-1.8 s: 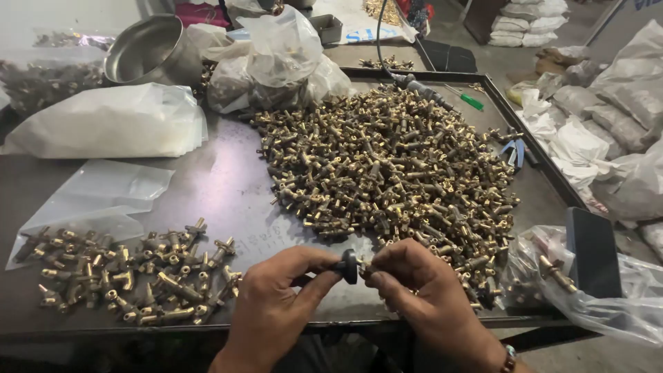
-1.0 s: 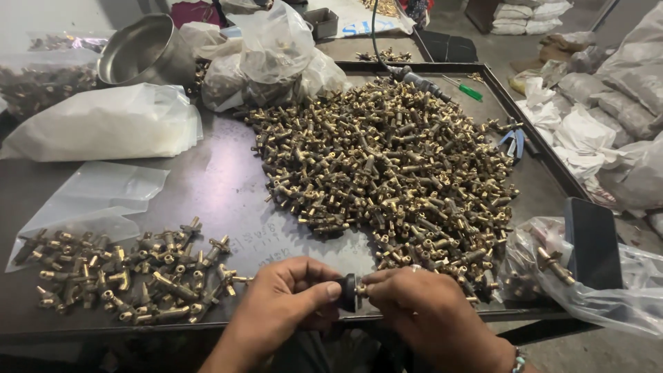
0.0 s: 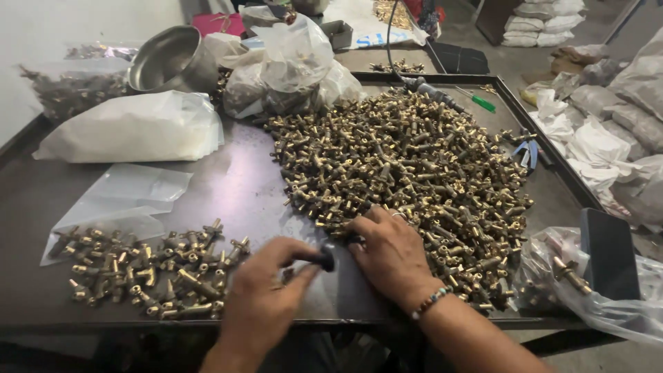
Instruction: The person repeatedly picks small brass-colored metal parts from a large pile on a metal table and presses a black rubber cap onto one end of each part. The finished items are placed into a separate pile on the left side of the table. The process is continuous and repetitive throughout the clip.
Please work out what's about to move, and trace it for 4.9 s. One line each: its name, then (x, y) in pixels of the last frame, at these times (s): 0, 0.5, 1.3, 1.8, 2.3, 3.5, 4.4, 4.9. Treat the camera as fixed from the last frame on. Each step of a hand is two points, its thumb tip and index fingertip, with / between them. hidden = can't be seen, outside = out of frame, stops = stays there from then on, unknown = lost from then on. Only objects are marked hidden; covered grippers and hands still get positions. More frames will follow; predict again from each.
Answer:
black round-headed cap tool: (323, 259) (277, 238) (362, 276) (348, 279) (277, 227) (329, 237) (335, 251) (331, 238)
brass valve part: hidden (363, 244) (378, 279) (364, 279) hidden hidden hidden hidden
brass valve part: hidden hidden hidden hidden hidden (348, 231) (352, 249) (349, 235)
left hand: (311, 263)/(307, 250) (277, 250)/(276, 239) (348, 281)/(350, 268) (338, 286)/(339, 273) (267, 237)/(260, 224) (322, 247)/(319, 232) (324, 255)/(328, 246) (322, 251)/(321, 237)
right hand: (351, 248)/(348, 228) (362, 251)/(369, 237) (384, 285)/(379, 273) (369, 271)/(365, 280) (349, 236)/(352, 223) (362, 234)/(357, 226) (357, 252)/(360, 245) (355, 230)/(353, 243)

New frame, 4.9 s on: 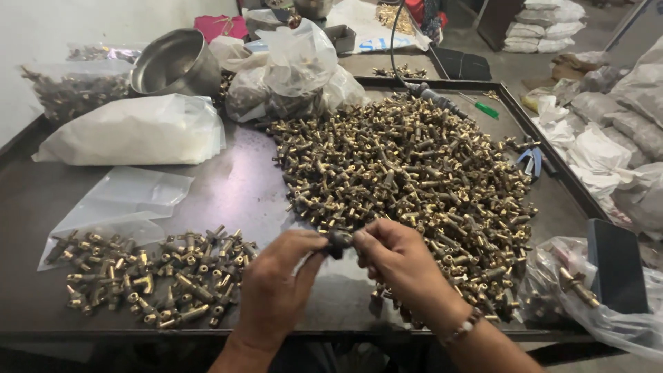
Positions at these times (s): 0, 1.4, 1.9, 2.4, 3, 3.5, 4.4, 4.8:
black round-headed cap tool: (336, 243) (291, 244) (296, 250) (318, 255) (382, 257) (380, 281) (324, 248) (320, 244)
brass valve part: hidden hidden hidden (358, 242) (399, 258) (397, 278) hidden hidden
left hand: (326, 257)/(325, 242) (287, 255)/(277, 243) (290, 259)/(283, 248) (306, 269)/(305, 243) (368, 265)/(368, 248) (370, 274)/(371, 268) (318, 257)/(313, 238) (314, 257)/(309, 239)
right hand: (359, 235)/(356, 248) (342, 271)/(345, 249) (340, 263)/(349, 253) (359, 247)/(361, 240) (414, 252)/(405, 265) (408, 280)/(403, 281) (352, 281)/(357, 266) (337, 277)/(329, 252)

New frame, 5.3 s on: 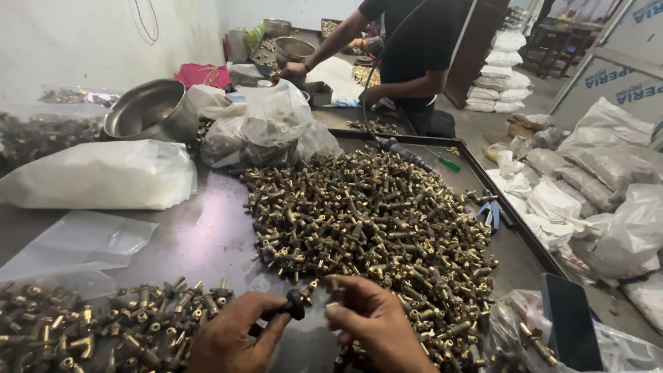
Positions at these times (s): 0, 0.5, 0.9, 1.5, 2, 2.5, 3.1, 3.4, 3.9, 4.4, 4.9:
black round-headed cap tool: (293, 305) (318, 306) (330, 314) (344, 318) (352, 323) (347, 341) (288, 326) (242, 302) (309, 318) (289, 298) (359, 316)
brass valve part: (335, 290) (353, 303) (363, 312) (363, 320) (368, 324) (360, 336) (358, 325) hidden hidden hidden hidden
brass valve part: hidden hidden hidden hidden hidden hidden hidden hidden (339, 279) (364, 308) (370, 317)
left hand: (284, 320)/(281, 299) (310, 320)/(308, 299) (319, 323)/(320, 305) (335, 328)/(338, 306) (340, 333)/(340, 313) (335, 336)/(338, 327) (283, 335)/(281, 316) (228, 309)/(223, 296) (300, 324)/(293, 307) (285, 299)/(277, 282) (348, 324)/(345, 307)
right hand: (331, 309)/(329, 283) (361, 321)/(354, 288) (378, 324)/(373, 307) (381, 333)/(376, 316) (385, 333)/(379, 317) (380, 362)/(368, 342) (373, 326)/(369, 318) (321, 300)/(308, 272) (341, 291)/(345, 285) (388, 308)/(374, 307) (391, 313)/(370, 317)

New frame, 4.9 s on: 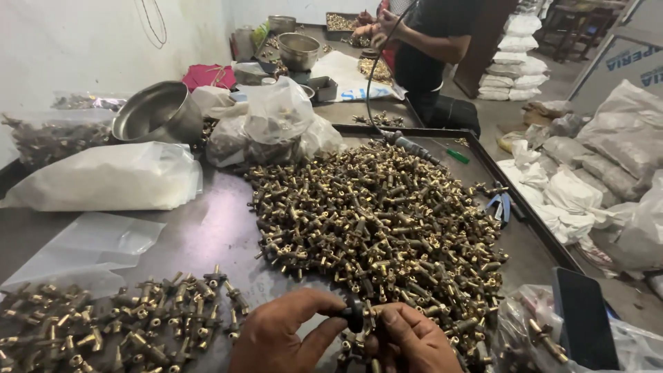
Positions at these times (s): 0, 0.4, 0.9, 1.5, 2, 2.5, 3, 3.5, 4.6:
black round-headed cap tool: (353, 315) (342, 335) (343, 338) (280, 319) (303, 336) (340, 349) (338, 356) (257, 326) (343, 350)
brass valve part: (370, 315) (357, 336) (358, 331) hidden hidden hidden hidden hidden hidden
brass valve part: hidden hidden hidden hidden (355, 301) (363, 345) (358, 353) hidden hidden
left hand: (342, 323)/(339, 306) (328, 333)/(332, 327) (328, 350)/(333, 332) (267, 332)/(267, 314) (292, 354)/(292, 336) (326, 358)/(327, 339) (324, 367)/(325, 343) (249, 342)/(242, 323) (332, 363)/(334, 345)
right hand: (391, 311)/(371, 314) (369, 343)/(366, 331) (372, 321)/(360, 347) (339, 358)/(326, 337) (354, 310)/(357, 308) (372, 348)/(371, 341) (369, 348)/(364, 348) (370, 315)/(360, 294) (378, 364)/(374, 352)

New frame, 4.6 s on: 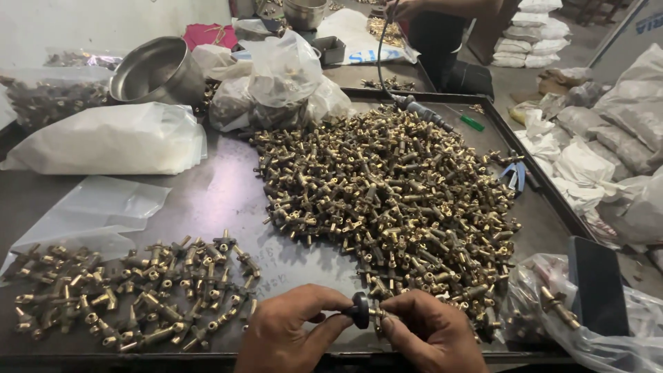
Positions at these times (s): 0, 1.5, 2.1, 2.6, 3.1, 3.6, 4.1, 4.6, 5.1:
black round-headed cap tool: (358, 310) (318, 301) (363, 314) (374, 320) (364, 321) (351, 328) (268, 250) (305, 252) (293, 307)
brass valve part: hidden hidden (386, 316) (388, 320) (377, 322) (366, 328) (327, 320) (287, 312) hidden
left hand: (347, 321)/(349, 304) (306, 310)/(301, 292) (349, 325)/(350, 309) (357, 332)/(358, 314) (345, 329)/(347, 310) (338, 330)/(336, 312) (260, 265)/(250, 249) (298, 260)/(293, 248) (281, 311)/(281, 297)
right hand: (389, 324)/(384, 313) (393, 324)/(394, 309) (404, 308)/(388, 316) (399, 313)/(388, 320) (383, 311)/(382, 334) (380, 315)/(380, 336) (350, 303)/(351, 256) (363, 238)/(360, 227) (356, 269)/(374, 257)

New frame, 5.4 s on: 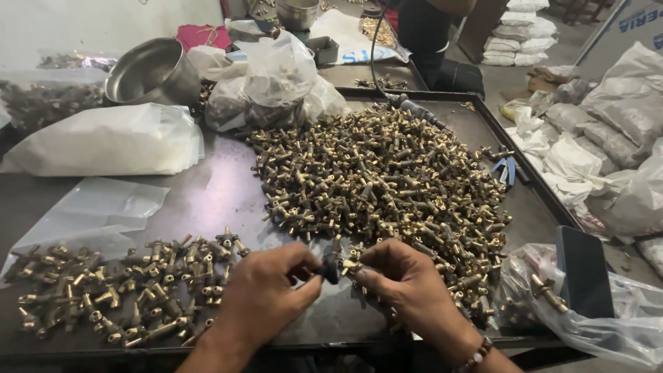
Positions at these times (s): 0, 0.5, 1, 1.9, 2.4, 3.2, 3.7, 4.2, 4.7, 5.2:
black round-headed cap tool: (328, 268) (355, 257) (348, 249) (317, 254) (331, 289) (281, 248) (342, 269) (358, 291) (358, 295) (231, 245)
brass valve part: (350, 266) (367, 259) (361, 251) (339, 254) (352, 283) hidden hidden hidden hidden hidden
brass valve part: hidden hidden hidden hidden hidden hidden (358, 267) (370, 290) (372, 295) hidden
left hand: (320, 278)/(316, 265) (345, 261)/(345, 250) (336, 256)/(336, 244) (303, 264)/(304, 248) (316, 286)/(324, 285) (270, 258)/(266, 240) (330, 278)/(331, 260) (345, 303)/(347, 287) (341, 306)/(344, 289) (218, 257)/(215, 239)
right hand: (360, 272)/(362, 263) (380, 262)/(374, 253) (372, 253)/(369, 244) (354, 253)/(346, 245) (356, 294)/(357, 288) (344, 245)/(342, 250) (367, 274)/(361, 262) (379, 301)/(374, 287) (380, 296)/(371, 300) (356, 244)/(358, 226)

